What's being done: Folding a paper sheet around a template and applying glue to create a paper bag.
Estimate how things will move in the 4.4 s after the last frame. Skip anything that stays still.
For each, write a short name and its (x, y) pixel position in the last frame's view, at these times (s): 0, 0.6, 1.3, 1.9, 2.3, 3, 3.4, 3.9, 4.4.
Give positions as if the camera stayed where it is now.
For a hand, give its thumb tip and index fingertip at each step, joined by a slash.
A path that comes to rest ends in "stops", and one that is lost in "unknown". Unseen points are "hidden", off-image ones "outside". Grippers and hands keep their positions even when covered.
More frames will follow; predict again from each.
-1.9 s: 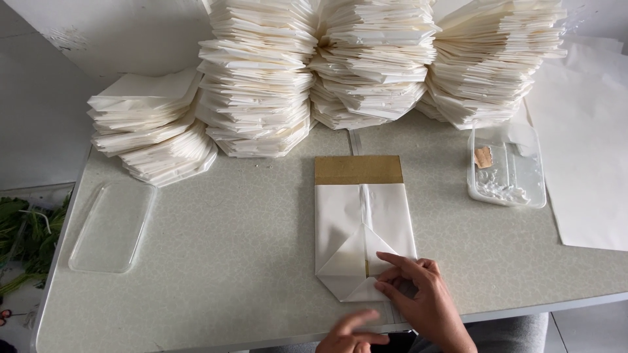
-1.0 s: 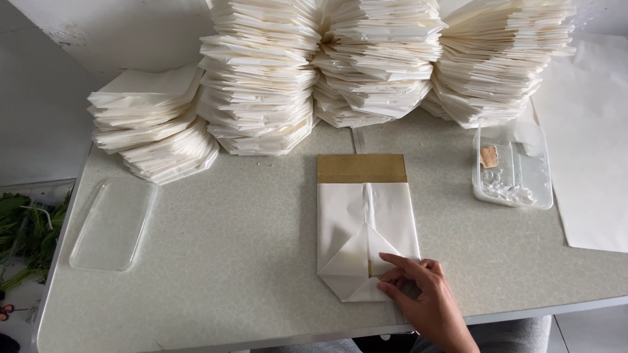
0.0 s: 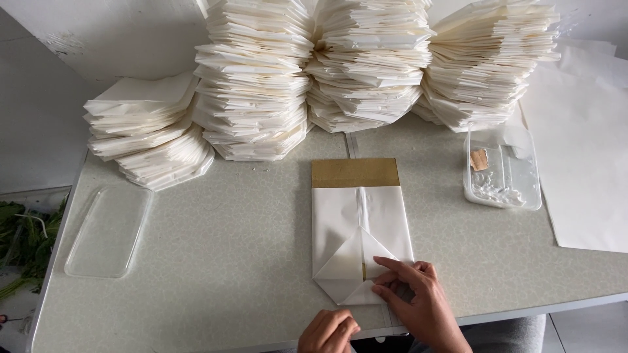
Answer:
left hand: (333, 333)/(354, 334) (360, 291)/(349, 287) (361, 282)/(351, 286) (357, 279)/(347, 282) (355, 304)/(343, 294) (342, 286)/(343, 289) (341, 286)/(355, 278) (384, 308)/(383, 305) (389, 316)/(393, 308)
right hand: (375, 289)/(373, 260) (374, 288)/(373, 262) (367, 281)/(378, 241) (384, 303)/(380, 254) (376, 307)/(376, 256) (372, 288)/(376, 260) (364, 273)/(388, 247) (365, 274)/(385, 245) (364, 273)/(381, 247)

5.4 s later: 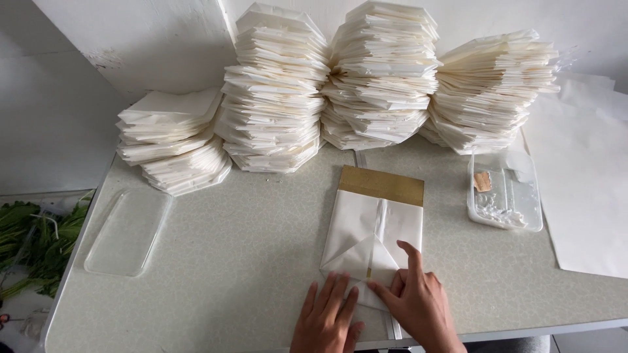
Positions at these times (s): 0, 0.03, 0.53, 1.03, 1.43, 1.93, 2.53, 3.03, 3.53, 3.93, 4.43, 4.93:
white folded paper bag: (373, 250) (373, 249) (375, 249) (368, 250) (366, 247) (367, 245) (366, 245) (365, 243) (371, 239) stops
brown cardboard template: (381, 185) (381, 186) (385, 185) (371, 184) (362, 179) (362, 180) (362, 180) (360, 177) (365, 175) stops
left hand: (364, 322)/(356, 291) (364, 322)/(355, 291) (354, 320)/(356, 286) (353, 324)/(348, 291) (353, 287)/(346, 289) (362, 282)/(345, 237) (363, 283)/(353, 247) (364, 284)/(353, 257) (364, 280)/(356, 247) (366, 280)/(363, 236) (368, 278)/(364, 234) (367, 273)/(365, 229)
right hand: (370, 285)/(396, 246) (370, 286)/(397, 245) (379, 310)/(399, 250) (395, 309)/(395, 262) (377, 290)/(389, 251) (377, 285)/(393, 230) (383, 271)/(385, 236) (380, 259)/(374, 223) (483, 235)/(503, 209) (469, 229)/(483, 209) (449, 271)/(448, 235) (374, 311)/(375, 267)

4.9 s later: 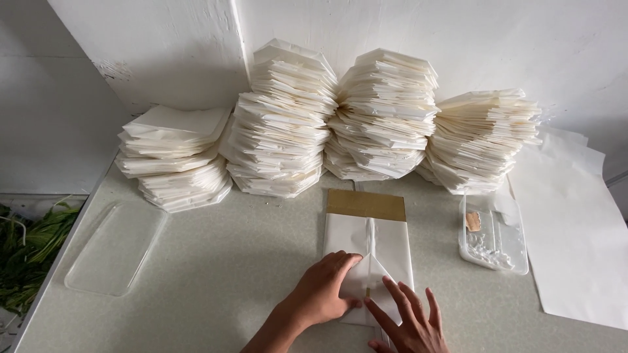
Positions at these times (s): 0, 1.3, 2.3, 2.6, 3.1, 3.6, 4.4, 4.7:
left hand: (361, 304)/(360, 259) (360, 307)/(361, 261) (360, 304)/(359, 260) (359, 305)/(361, 265) (358, 307)/(353, 272) (358, 304)/(349, 291) (340, 276)/(351, 281) (346, 279)/(351, 278)
right hand: (365, 344)/(368, 299) (479, 275)/(481, 264) (432, 311)/(433, 286) (381, 302)/(394, 255) (379, 279)/(388, 244) (384, 284)/(381, 250) (384, 287)/(380, 251) (375, 311)/(386, 246)

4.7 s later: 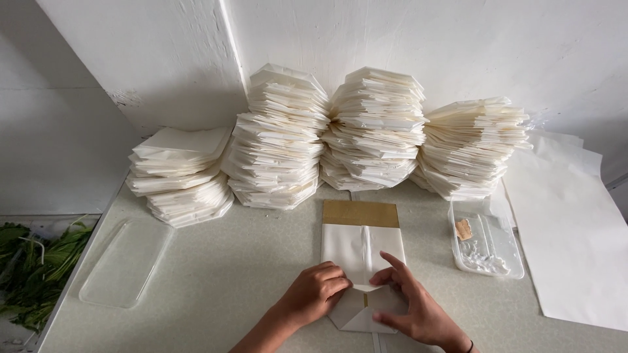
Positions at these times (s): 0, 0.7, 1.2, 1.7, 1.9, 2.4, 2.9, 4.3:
left hand: (343, 287)/(348, 286) (349, 298)/(357, 299) (345, 305)/(358, 302) (345, 303)/(354, 303) (349, 304)/(355, 303) (359, 308)/(360, 297) (359, 306)/(361, 283) (354, 288)/(353, 283)
right hand: (372, 318)/(381, 254) (371, 319)/(369, 270) (371, 319)/(363, 296) (371, 316)/(376, 272) (367, 310)/(376, 253) (364, 309)/(363, 255) (366, 308)/(364, 256) (396, 285)/(390, 256)

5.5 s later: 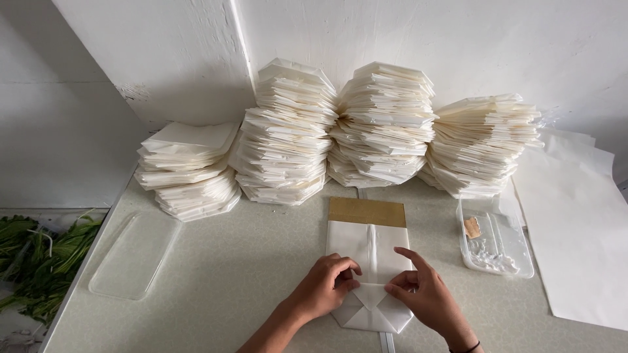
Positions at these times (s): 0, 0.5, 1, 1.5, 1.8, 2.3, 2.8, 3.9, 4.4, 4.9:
white folded paper bag: (370, 275) (369, 274) (370, 273) (370, 274) (368, 271) (366, 271) (366, 271) (366, 272) (367, 271) (351, 282)
brown cardboard template: (367, 213) (366, 212) (367, 211) (367, 211) (366, 208) (359, 208) (358, 208) (358, 208) (347, 210) (298, 251)
left hand: (357, 284)/(360, 279) (357, 287)/(350, 283) (364, 303)/(357, 289) (373, 328)/(370, 309) (359, 329)/(364, 297) outside/(350, 297) (361, 329)/(353, 302) (333, 326)/(334, 310) (359, 342)/(352, 326) (388, 319)/(392, 286)
right hand: (388, 288)/(392, 251) (387, 291)/(397, 251) (378, 305)/(392, 258) (373, 323)/(382, 284) (375, 347)/(380, 308) (375, 347)/(403, 296) (376, 333)/(373, 304) (401, 344)/(411, 304) (384, 335)/(412, 296) (401, 305)/(406, 270)

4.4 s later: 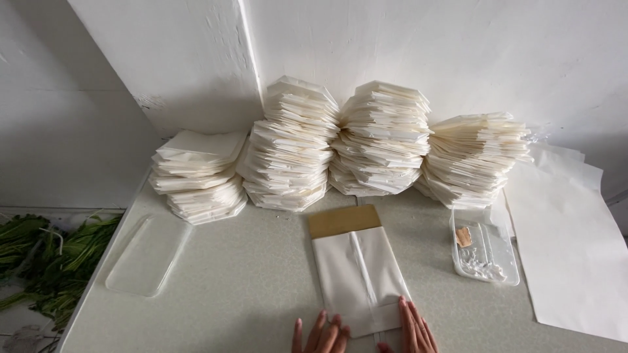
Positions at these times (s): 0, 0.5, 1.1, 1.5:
white folded paper bag: (361, 279) (346, 290) (344, 285) (342, 285)
brown cardboard template: (343, 222) (297, 259) stops
left hand: (352, 346)/(346, 331) (380, 325)/(384, 294) (371, 321)/(345, 273) (365, 307)/(331, 267)
right hand: (376, 340)/(402, 303) (393, 312)/(398, 279) (396, 307)/(399, 279) (395, 306)/(397, 279)

